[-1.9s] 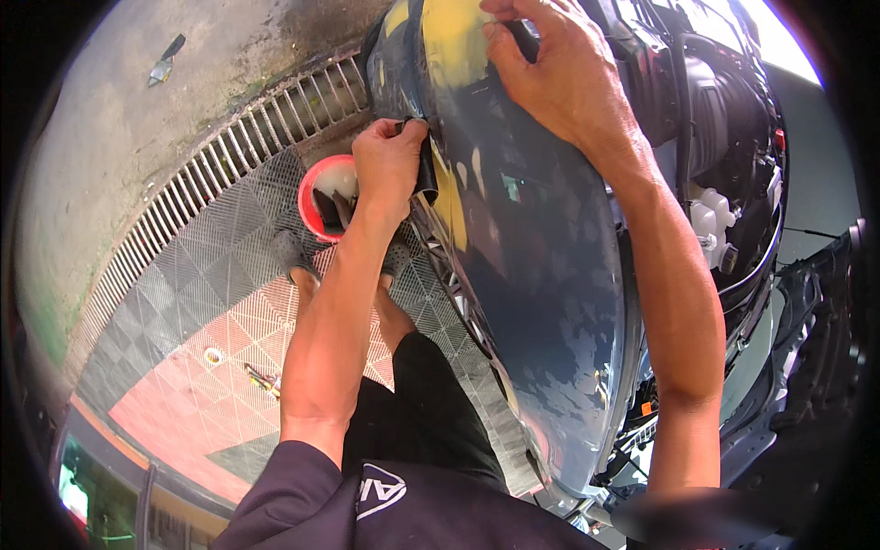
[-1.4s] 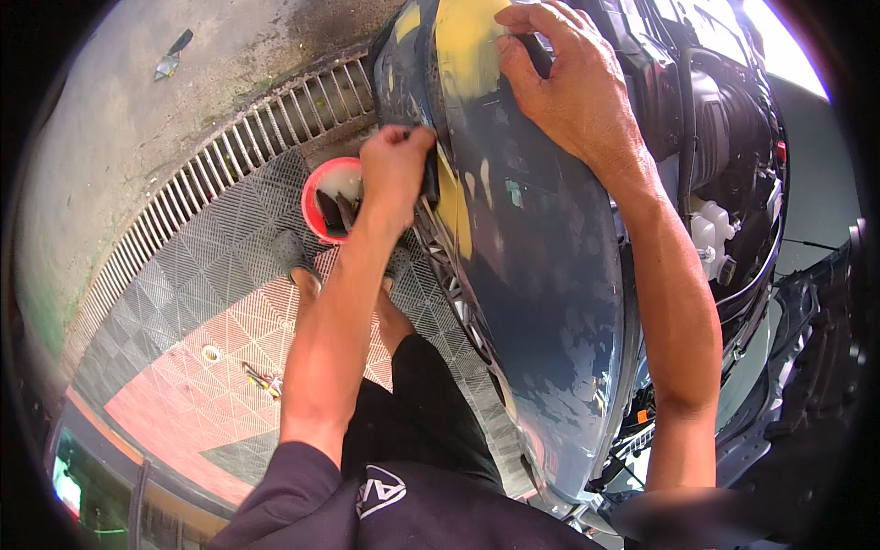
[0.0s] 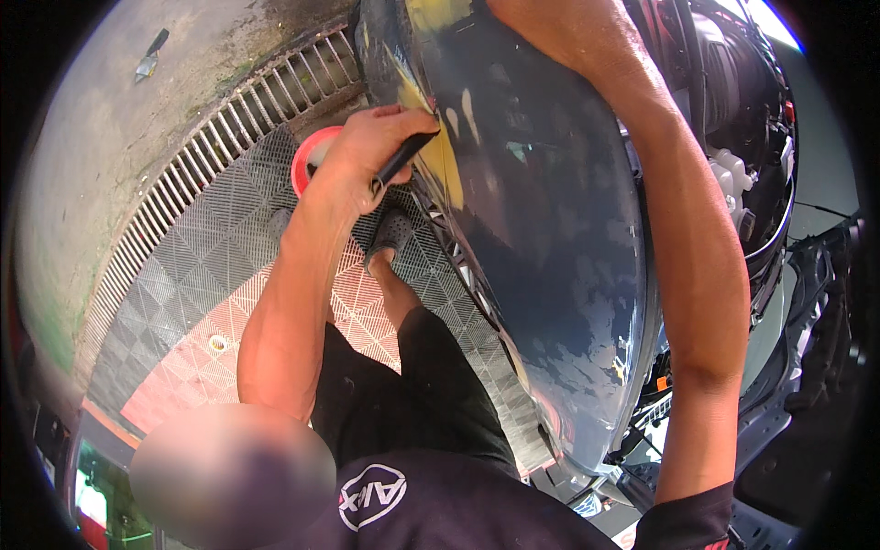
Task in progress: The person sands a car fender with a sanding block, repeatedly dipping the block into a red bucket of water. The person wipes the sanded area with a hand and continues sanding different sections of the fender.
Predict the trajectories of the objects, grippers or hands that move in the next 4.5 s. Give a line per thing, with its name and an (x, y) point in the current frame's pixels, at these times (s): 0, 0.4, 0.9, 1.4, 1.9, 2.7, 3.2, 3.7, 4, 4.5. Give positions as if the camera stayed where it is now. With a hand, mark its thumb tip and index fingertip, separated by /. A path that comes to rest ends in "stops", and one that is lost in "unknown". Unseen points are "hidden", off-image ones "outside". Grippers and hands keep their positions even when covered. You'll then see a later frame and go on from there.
folded black sandpaper: (403, 157) (393, 156) (395, 159) (392, 138) (375, 97) (401, 148) (410, 144) (412, 122) (416, 123) (404, 122)
left hand: (430, 117)/(426, 124) (428, 116)/(415, 126) (426, 116)/(413, 130) (419, 100)/(411, 113) (405, 72)/(401, 84) (431, 118)/(425, 128) (427, 96)/(428, 105) (419, 84)/(419, 94) (420, 80)/(416, 91) (431, 92)/(432, 101)

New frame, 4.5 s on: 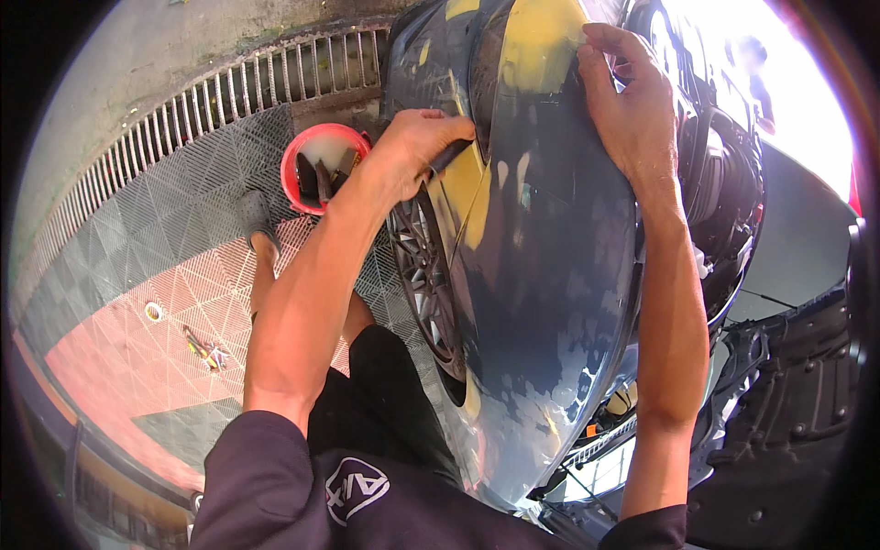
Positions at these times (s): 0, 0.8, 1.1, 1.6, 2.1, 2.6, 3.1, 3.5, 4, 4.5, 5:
folded black sandpaper: (448, 155) (445, 127) (440, 112) (401, 158) (341, 250) (340, 235) (336, 249) (357, 244) (391, 205) (384, 228) (367, 222)
left hand: (484, 139)/(479, 145) (472, 119)/(469, 124) (471, 107)/(468, 113) (393, 119)/(398, 117) (305, 221)/(331, 217) (336, 244)/(333, 229) (336, 240)/(341, 229) (368, 239)/(373, 231) (385, 182)/(403, 167) (357, 226)/(348, 174) (374, 235)/(358, 202)
right hand: (590, 57)/(597, 34) (586, 55)/(594, 33) (589, 56)/(595, 34) (590, 61)/(596, 39) (351, 276)/(353, 233) (350, 239)/(355, 220) (348, 229)/(352, 223) (376, 222)/(382, 224) (421, 191)/(424, 167) (399, 199)/(406, 196) (369, 204)/(374, 218)

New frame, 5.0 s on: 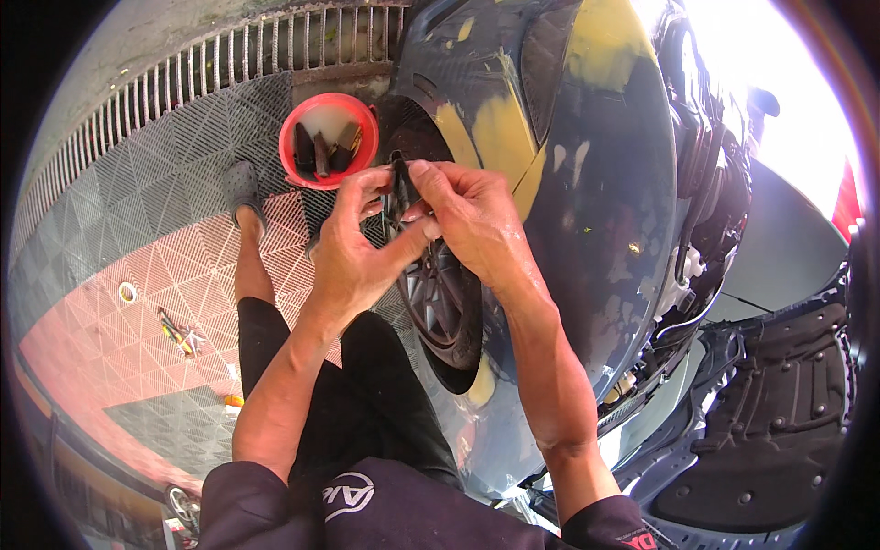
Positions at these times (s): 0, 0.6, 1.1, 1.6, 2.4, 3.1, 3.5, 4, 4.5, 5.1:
folded black sandpaper: (400, 190) (387, 209) (466, 164) (504, 142) (502, 134) (504, 130) (506, 133) (506, 138) (493, 128) (482, 87)
left hand: (406, 205)/(389, 168) (399, 204)/(393, 179) (484, 147)/(479, 155) (527, 138)/(520, 145) (521, 132)/(513, 136) (525, 128)/(512, 135) (523, 126)/(513, 135) (524, 129)/(513, 138) (510, 113)/(507, 121) (501, 76)/(494, 86)
right hand: (409, 169)/(406, 187) (414, 178)/(409, 179) (639, 61)/(642, 61) (652, 48)/(655, 42) (650, 47)/(650, 37) (651, 48)/(648, 39) (647, 45)/(650, 33) stops

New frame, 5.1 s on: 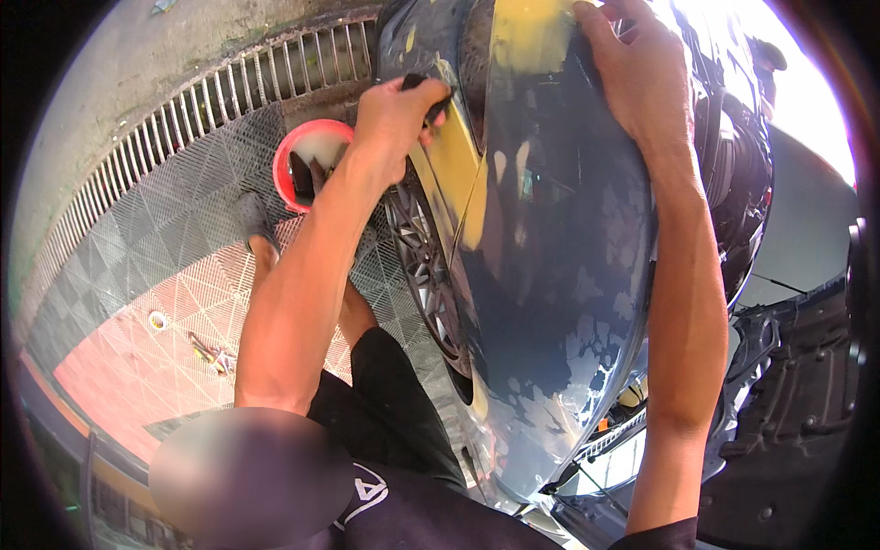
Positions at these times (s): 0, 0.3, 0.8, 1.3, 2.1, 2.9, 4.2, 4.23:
folded black sandpaper: (429, 99) (424, 89) (434, 100) (447, 121) (440, 108) (456, 133) (420, 85) (420, 78)
left hand: (447, 83)/(442, 95) (447, 82)/(443, 93) (455, 91)/(450, 94) (466, 116)/(458, 120) (465, 126)/(456, 128) (473, 148)/(469, 147) (447, 88)/(439, 91) (437, 78)/(429, 83)

